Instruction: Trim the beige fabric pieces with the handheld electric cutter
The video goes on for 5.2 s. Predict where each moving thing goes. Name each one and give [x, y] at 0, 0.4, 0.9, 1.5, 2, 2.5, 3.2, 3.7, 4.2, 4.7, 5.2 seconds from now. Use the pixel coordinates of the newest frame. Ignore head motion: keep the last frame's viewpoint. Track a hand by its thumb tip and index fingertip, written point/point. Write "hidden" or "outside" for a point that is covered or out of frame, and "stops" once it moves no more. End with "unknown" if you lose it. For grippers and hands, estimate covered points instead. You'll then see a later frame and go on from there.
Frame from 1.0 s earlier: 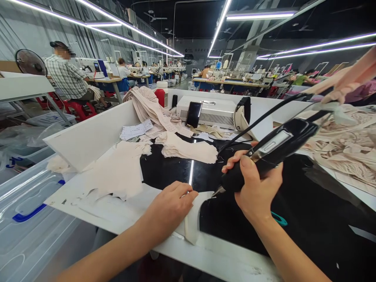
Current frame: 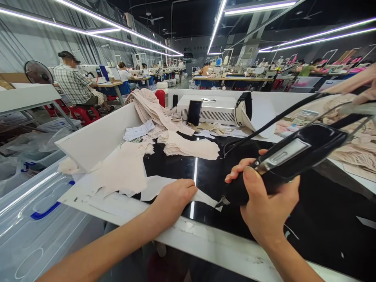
black handheld electric cutter: [286, 159] [285, 164] [281, 163] [261, 147] [251, 142] [244, 141] [248, 138] [289, 160] [281, 161] stops
beige fabric piece: [175, 190] [174, 190] [175, 189] [177, 190] [178, 190] [178, 189] [188, 194] [184, 195] [182, 199] [186, 195] [187, 196]
left hand: [186, 192]/[195, 198] [186, 197]/[192, 202] [203, 224]/[204, 203] [207, 228]/[207, 202] [208, 228]/[207, 204] [208, 230]/[208, 205] [175, 194]/[190, 194] [187, 209]/[186, 204] [187, 206]/[181, 211] [202, 213]/[206, 215] [204, 216]/[205, 211]
right hand: [239, 163]/[258, 157] [237, 167]/[256, 166] [235, 166]/[254, 157] [226, 151]/[243, 146] [220, 146]/[236, 141] [216, 144]/[232, 143] [221, 139]/[237, 140] [242, 163]/[260, 152] [238, 165]/[253, 156] stops

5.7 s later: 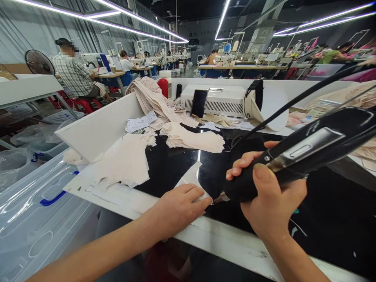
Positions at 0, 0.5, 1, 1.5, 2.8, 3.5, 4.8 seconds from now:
black handheld electric cutter: [301, 153] [299, 159] [286, 149] [279, 144] [297, 161] [292, 162] [273, 150]
beige fabric piece: [189, 188] [189, 190] [190, 191] [190, 191] [200, 218] [200, 217] [197, 223]
left hand: [204, 207]/[208, 203] [202, 210]/[207, 205] [204, 212]/[210, 206] [205, 214]/[210, 207] [201, 219]/[204, 221] [204, 222]/[210, 214] [201, 213]/[203, 204]
right hand: [247, 159]/[266, 147] [246, 163]/[266, 150] [240, 153]/[261, 141] [235, 150]/[258, 140] [243, 165]/[266, 152] [240, 163]/[262, 150] [227, 157]/[248, 145]

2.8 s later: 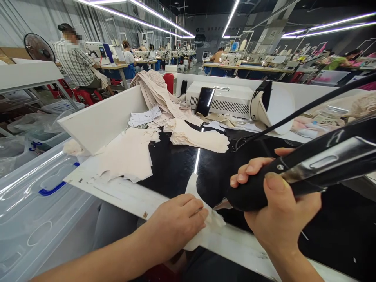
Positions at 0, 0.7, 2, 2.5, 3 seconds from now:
black handheld electric cutter: [314, 164] [309, 165] [288, 151] [290, 152] [285, 151]
beige fabric piece: [201, 215] [201, 215] [198, 221] [194, 217] [188, 218]
left hand: [202, 217]/[204, 219] [205, 220]/[211, 212] [202, 210]/[205, 202] [190, 194]/[195, 192] [185, 207]/[193, 199]
right hand: [254, 165]/[278, 154] [252, 164]/[275, 151] [237, 156]/[260, 145] [236, 156]/[257, 147] [235, 155]/[247, 154]

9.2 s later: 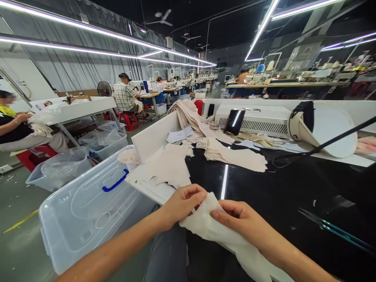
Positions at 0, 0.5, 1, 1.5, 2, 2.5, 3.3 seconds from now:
beige fabric piece: [226, 233] [225, 233] [226, 233] [226, 233] [222, 191] [228, 152] [225, 153]
left hand: [213, 193]/[204, 202] [211, 189]/[203, 204] [216, 199]/[205, 203] [211, 193]/[201, 201] [208, 162]/[196, 166] [215, 133]/[211, 136] [212, 139]/[213, 144]
right hand: [206, 215]/[210, 224] [206, 216]/[212, 227] [206, 212]/[208, 222] [205, 216]/[212, 226] [232, 195]/[241, 204] [255, 147]/[243, 142] [248, 159]/[237, 150]

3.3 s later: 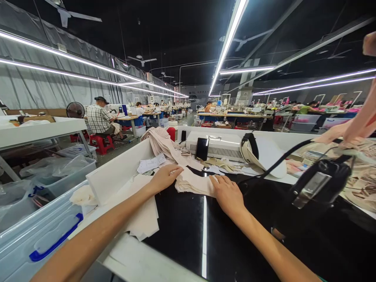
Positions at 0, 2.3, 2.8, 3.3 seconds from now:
beige fabric piece: [197, 182] [205, 185] stops
beige fabric piece: [140, 210] [143, 207] [142, 208] [140, 219]
left hand: [183, 169]/[185, 173] [157, 182]/[154, 179] [151, 183]/[150, 186] [159, 207]/[158, 209]

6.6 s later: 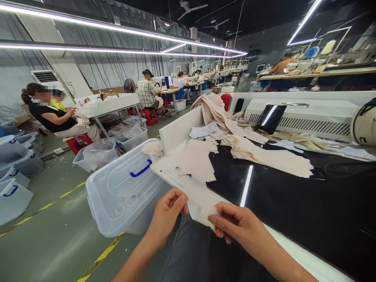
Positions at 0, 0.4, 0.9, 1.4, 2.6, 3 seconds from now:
beige fabric piece: [200, 208] [205, 214] [202, 215] [212, 227] [225, 244] [251, 215]
left hand: [191, 193]/[184, 206] [201, 211]/[195, 213] [195, 196]/[190, 207] [212, 238]/[218, 248] [238, 224]/[238, 232] [275, 197]/[269, 201]
right hand: [205, 215]/[219, 228] [204, 216]/[206, 222] unknown

